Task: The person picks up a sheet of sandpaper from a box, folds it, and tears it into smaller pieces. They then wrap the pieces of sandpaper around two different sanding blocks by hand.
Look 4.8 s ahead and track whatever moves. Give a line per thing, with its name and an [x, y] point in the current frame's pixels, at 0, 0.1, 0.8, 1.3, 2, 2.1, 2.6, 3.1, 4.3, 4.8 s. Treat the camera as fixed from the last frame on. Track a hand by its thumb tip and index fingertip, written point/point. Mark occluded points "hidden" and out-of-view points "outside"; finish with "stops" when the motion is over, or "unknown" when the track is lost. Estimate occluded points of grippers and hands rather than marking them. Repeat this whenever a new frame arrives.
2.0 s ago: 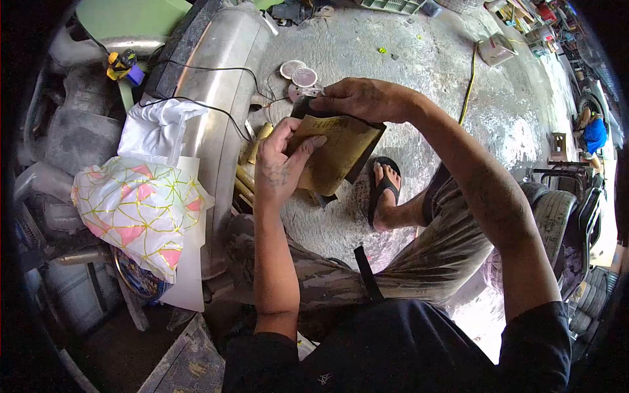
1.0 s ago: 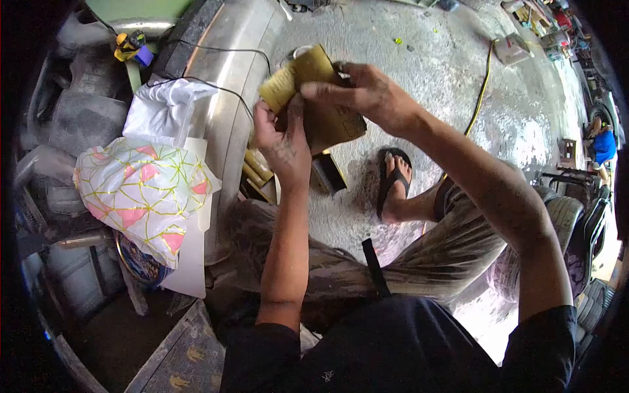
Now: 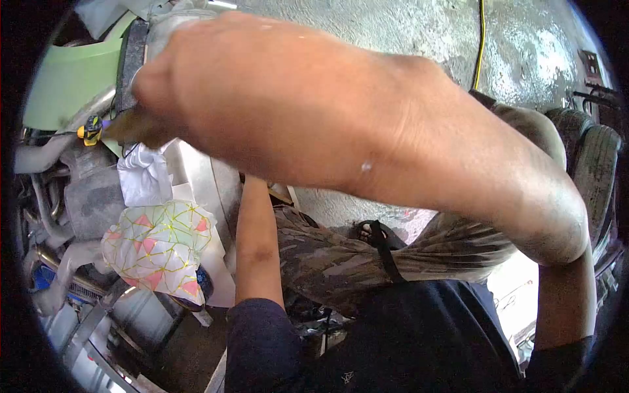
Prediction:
stack of yellow-backed sandpaper sheets: [136, 128] [162, 105] [261, 30] [257, 87] [277, 89] [277, 90] [208, 109] [276, 102] [318, 254] [273, 82]
curled yellow and black sandpaper sheet: [225, 145] [222, 139] [208, 105] [205, 131] [204, 131] [204, 132] [232, 136] [216, 117] [188, 142] [257, 94]
narrow yellow Wetordry sandpaper roll: hidden hidden hidden [274, 81] [290, 88] [289, 88] [300, 125] [273, 157] stops
left hand: [272, 123]/[258, 118] [272, 129]/[259, 125] [235, 136]/[234, 114] [221, 150]/[233, 123] [202, 157]/[212, 130] [201, 157]/[211, 130] [202, 147]/[235, 130] [198, 159]/[230, 135] [183, 172]/[187, 161] [246, 176]/[243, 159]
right hand: [178, 84]/[170, 72] [181, 79]/[172, 69] [212, 72]/[259, 39] [203, 99]/[237, 56] [226, 91]/[244, 59] [226, 92]/[242, 60] [263, 116]/[235, 90] [237, 94]/[242, 51] [296, 297]/[278, 251] [244, 43]/[250, 36]

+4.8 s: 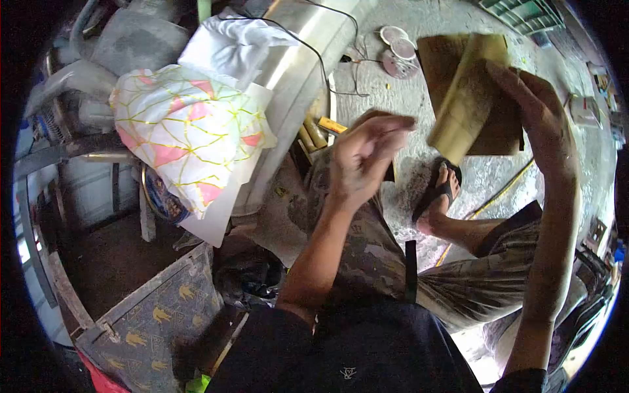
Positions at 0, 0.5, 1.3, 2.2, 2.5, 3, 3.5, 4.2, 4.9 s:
stack of yellow-backed sandpaper sheets: [482, 103] [474, 99] [442, 126] [437, 149] [434, 153] [415, 136] [412, 138] [431, 144] [440, 160]
curled yellow and black sandpaper sheet: [468, 98] [447, 99] [414, 118] [403, 142] [400, 147] [391, 145] [400, 143] [424, 99] [410, 133]
curled yellow Hippo sandpaper sheet: hidden [308, 155] [317, 140] [309, 146] [315, 121] [355, 120] [356, 113] [379, 131] [364, 115]
left hand: [398, 133]/[401, 119] [319, 157]/[306, 163] [312, 163]/[313, 146] [287, 166]/[311, 137] [296, 139]/[301, 121] [365, 144]/[360, 141] [367, 139]/[360, 138] [361, 150]/[365, 116] [359, 132]/[349, 120]
right hand: [504, 78]/[487, 66] [472, 66]/[470, 69] [428, 92]/[438, 92] [412, 121]/[439, 106] [412, 127]/[437, 114] [401, 122]/[407, 109] [386, 119]/[407, 122] [416, 92]/[418, 97] [419, 105]/[438, 112]

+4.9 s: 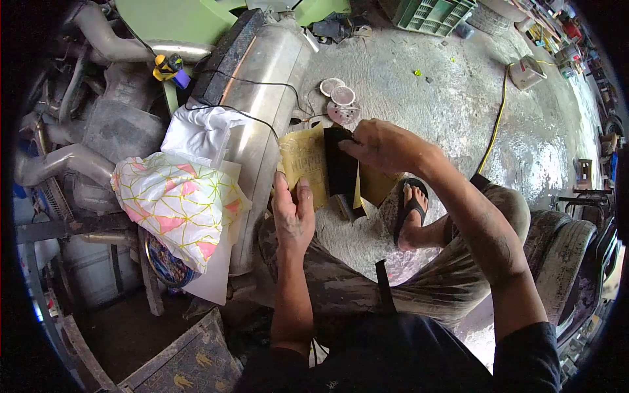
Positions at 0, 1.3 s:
stack of yellow-backed sandpaper sheets: [374, 179] [350, 140]
curled yellow and black sandpaper sheet: [344, 167] [353, 141]
curled yellow Hippo sandpaper sheet: [305, 165] [338, 143]
left hand: [304, 178]/[296, 172] [262, 226]/[264, 220]
right hand: [341, 144]/[363, 143] [362, 134]/[381, 135]

